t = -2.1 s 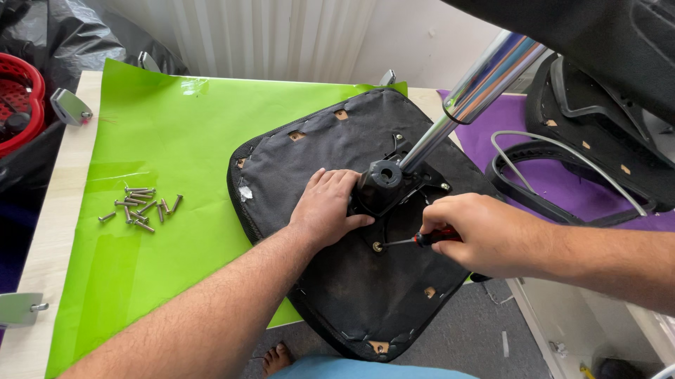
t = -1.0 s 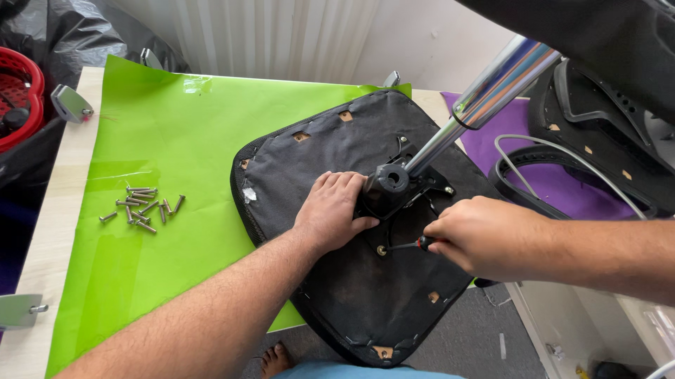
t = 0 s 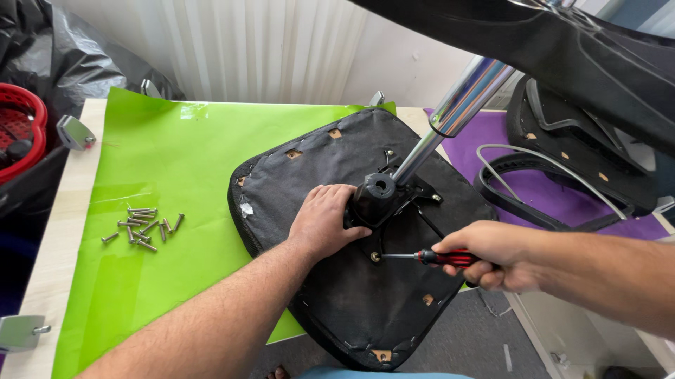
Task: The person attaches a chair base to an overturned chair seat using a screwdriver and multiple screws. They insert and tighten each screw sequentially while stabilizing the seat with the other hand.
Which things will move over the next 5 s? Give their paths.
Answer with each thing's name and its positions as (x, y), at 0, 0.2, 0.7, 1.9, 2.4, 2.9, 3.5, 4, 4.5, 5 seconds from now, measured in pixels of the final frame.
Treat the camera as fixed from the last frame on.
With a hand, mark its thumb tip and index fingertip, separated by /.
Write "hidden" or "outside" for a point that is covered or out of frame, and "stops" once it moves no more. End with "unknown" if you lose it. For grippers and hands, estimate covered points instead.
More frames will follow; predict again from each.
red and black screwdriver: (430, 257) (445, 256) (485, 239) (462, 268) (397, 293) (449, 250) (420, 256) (444, 219) (444, 161) (431, 158)
black office chair seat with attached wheeled base: (361, 225) (361, 225) (370, 225) (383, 229) (355, 216) (354, 224) (335, 203) (341, 200) (340, 185) (344, 188)
left hand: (367, 233)/(354, 191) (363, 235)/(351, 189) (350, 257)/(331, 214) (349, 258)/(331, 213) (294, 233)/(280, 199) (360, 252)/(312, 212) (313, 227)/(328, 201) (330, 206)/(318, 163) (403, 238)/(374, 199) (391, 242)/(366, 203)
right hand: (437, 246)/(445, 262) (457, 258)/(461, 273) (489, 257)/(492, 247) (465, 288)/(458, 276) (403, 320)/(393, 302) (455, 272)/(447, 258) (420, 272)/(425, 260) (442, 232)/(444, 226) (441, 175)/(443, 164) (429, 168)/(432, 160)

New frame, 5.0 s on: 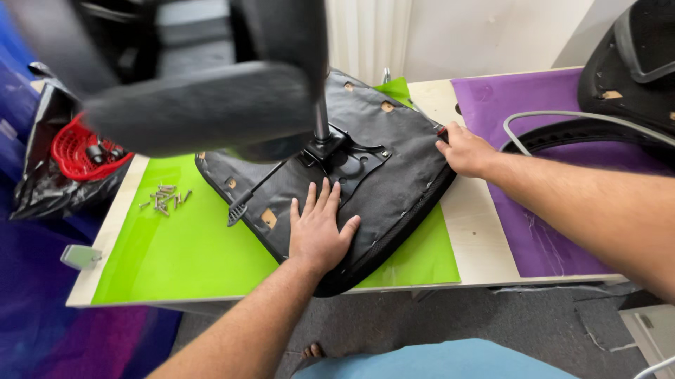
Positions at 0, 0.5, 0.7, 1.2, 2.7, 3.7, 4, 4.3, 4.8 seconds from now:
red and black screwdriver: (442, 132) (455, 181) (450, 184) (415, 160) (406, 140) (393, 140) (386, 139) (391, 141) (386, 138)
left hand: (357, 219)/(333, 182) (317, 226)/(320, 190) (314, 224)/(313, 187) (315, 223)/(308, 188) (314, 217)/(302, 187) (279, 194)/(274, 173) stops
right hand: (438, 143)/(446, 134) (450, 194)/(459, 184) (448, 201)/(454, 191) (427, 158)/(425, 152) (415, 132)/(412, 117) (396, 121)/(387, 108) (382, 105)/(375, 92) (392, 112)/(395, 98) (395, 109)/(382, 92)

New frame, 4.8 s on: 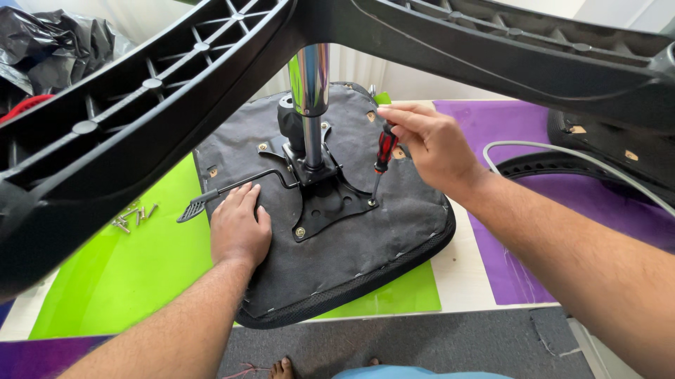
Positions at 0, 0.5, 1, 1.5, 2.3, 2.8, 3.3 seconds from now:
right hand: (393, 130)/(381, 112) (386, 126)/(379, 108) (384, 125)/(378, 109) (382, 126)/(391, 117) (370, 133)/(385, 128) (386, 134)/(419, 140) (380, 144)/(404, 131)

